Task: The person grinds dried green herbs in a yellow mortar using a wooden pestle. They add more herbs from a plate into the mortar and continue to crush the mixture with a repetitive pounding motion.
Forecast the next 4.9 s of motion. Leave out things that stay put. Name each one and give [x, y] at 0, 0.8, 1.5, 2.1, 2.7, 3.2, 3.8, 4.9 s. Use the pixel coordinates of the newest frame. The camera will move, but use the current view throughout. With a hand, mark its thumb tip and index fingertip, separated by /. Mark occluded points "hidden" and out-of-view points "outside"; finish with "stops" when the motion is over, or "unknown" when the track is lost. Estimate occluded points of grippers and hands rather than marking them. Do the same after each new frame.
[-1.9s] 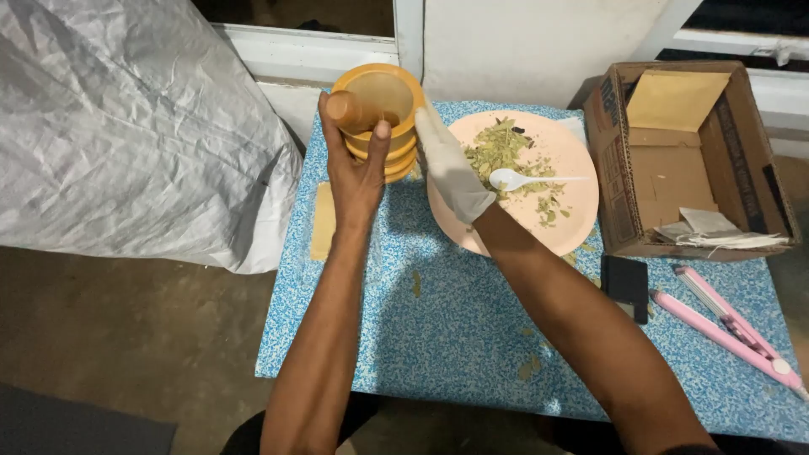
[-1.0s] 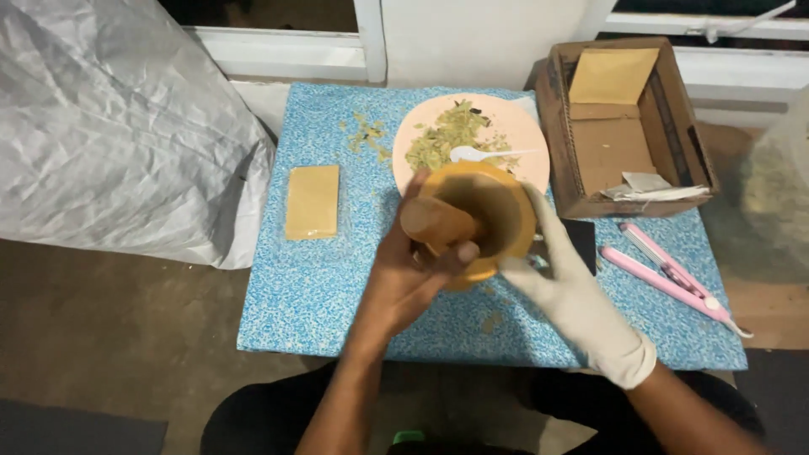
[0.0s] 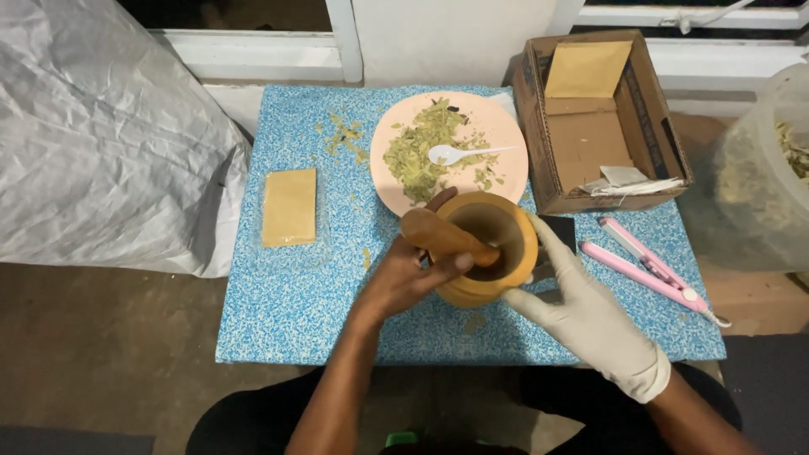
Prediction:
wooden pestle: [446, 239] [399, 175] [400, 153] [402, 161] [413, 169] stops
left hand: [470, 257]/[455, 186] [420, 204]/[388, 142] [397, 194]/[379, 200] [399, 196]/[384, 199] [392, 177]/[388, 176] [411, 184]/[401, 174] [430, 271]/[426, 187] [471, 298]/[435, 184]
right hand: [505, 291]/[522, 209] [473, 300]/[492, 214] [468, 301]/[495, 230] [468, 301]/[489, 231] [468, 300]/[489, 231] [469, 302]/[488, 232] [622, 199]/[551, 141] [567, 147]/[546, 150]

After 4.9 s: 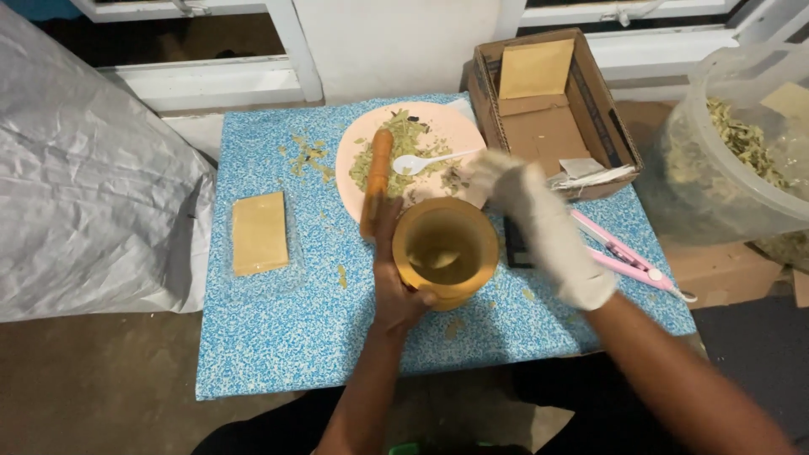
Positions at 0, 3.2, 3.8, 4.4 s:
handful of dried green herbs: hidden [647, 59] [446, 245] [440, 263]
left hand: [439, 307]/[396, 198] [469, 307]/[384, 204] stops
right hand: [513, 151]/[496, 155] [604, 88]/[603, 58] [440, 247]/[428, 232] [441, 263]/[440, 245]

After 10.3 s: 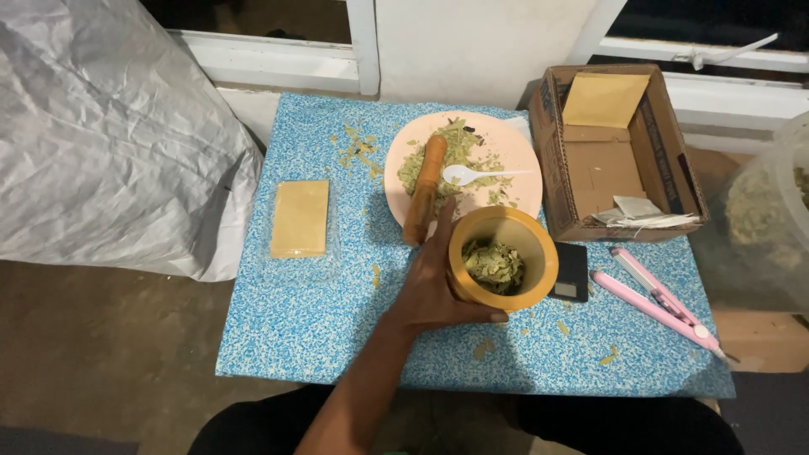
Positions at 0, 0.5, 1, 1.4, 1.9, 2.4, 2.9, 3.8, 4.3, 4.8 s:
wooden pestle: [425, 190] [425, 190] [425, 190] [425, 190] [425, 190] [425, 190] [425, 190] [424, 194] [420, 178] [465, 97]
handful of dried green herbs: hidden hidden [784, 112] [501, 258] [482, 272] [491, 270] [487, 267] [507, 273] stops
left hand: [501, 323]/[443, 200] [502, 324]/[444, 198] [499, 327]/[446, 200] [493, 334]/[445, 195] [476, 320]/[462, 200] [471, 318]/[462, 200] [492, 322]/[461, 202] [416, 230]/[402, 199] [405, 214]/[390, 189] [371, 99]/[392, 129]

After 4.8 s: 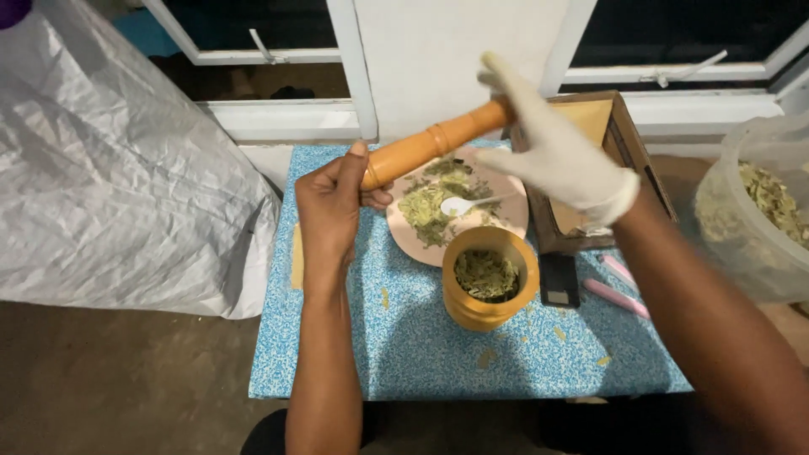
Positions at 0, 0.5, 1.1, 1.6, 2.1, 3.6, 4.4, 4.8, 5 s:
wooden pestle: [436, 140] [462, 173] [521, 124] [538, 133] [530, 156] [500, 239] [499, 252] [492, 257] [488, 261]
left hand: [364, 149]/[384, 170] [418, 179]/[438, 179] [430, 193]/[468, 205] [454, 223]/[476, 216] [447, 229]/[478, 218] [456, 244]/[478, 224] [462, 271]/[485, 228] [459, 267]/[469, 226] [449, 281]/[471, 233]
right hand: [476, 160]/[482, 64] [479, 184]/[478, 126] [513, 74]/[522, 77] [563, 49]/[531, 80] [508, 107]/[532, 97] [476, 206]/[481, 221] [470, 229]/[481, 239] [452, 246]/[456, 250] [454, 259]/[460, 263]

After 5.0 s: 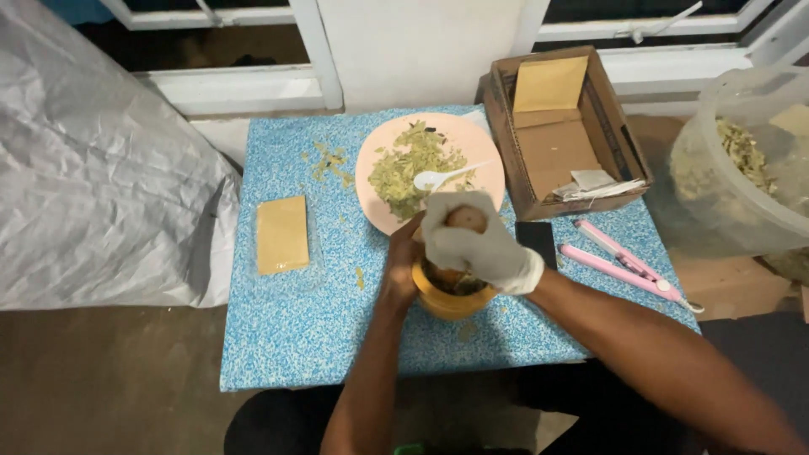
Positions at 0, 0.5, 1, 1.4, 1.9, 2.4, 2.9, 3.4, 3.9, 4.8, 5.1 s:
wooden pestle: [460, 235] [460, 243] [457, 236] [486, 232] [476, 235] [471, 239] [460, 242] [463, 237] [462, 248] [481, 242] [459, 234]
left hand: [423, 258]/[444, 206] [433, 246]/[442, 205] [434, 246]/[444, 212] [422, 255]/[447, 208] [426, 244]/[448, 204] [421, 256]/[451, 208] [431, 235]/[446, 205] [427, 248]/[449, 207] stops
right hand: [425, 236]/[431, 239] [417, 245]/[421, 231] [422, 237]/[429, 227] [442, 215]/[448, 208] [454, 218]/[463, 216] [458, 213]/[469, 217] [429, 240]/[434, 236] [434, 228]/[450, 233] [423, 241]/[435, 246] [460, 222]/[477, 231] [416, 237]/[420, 234]

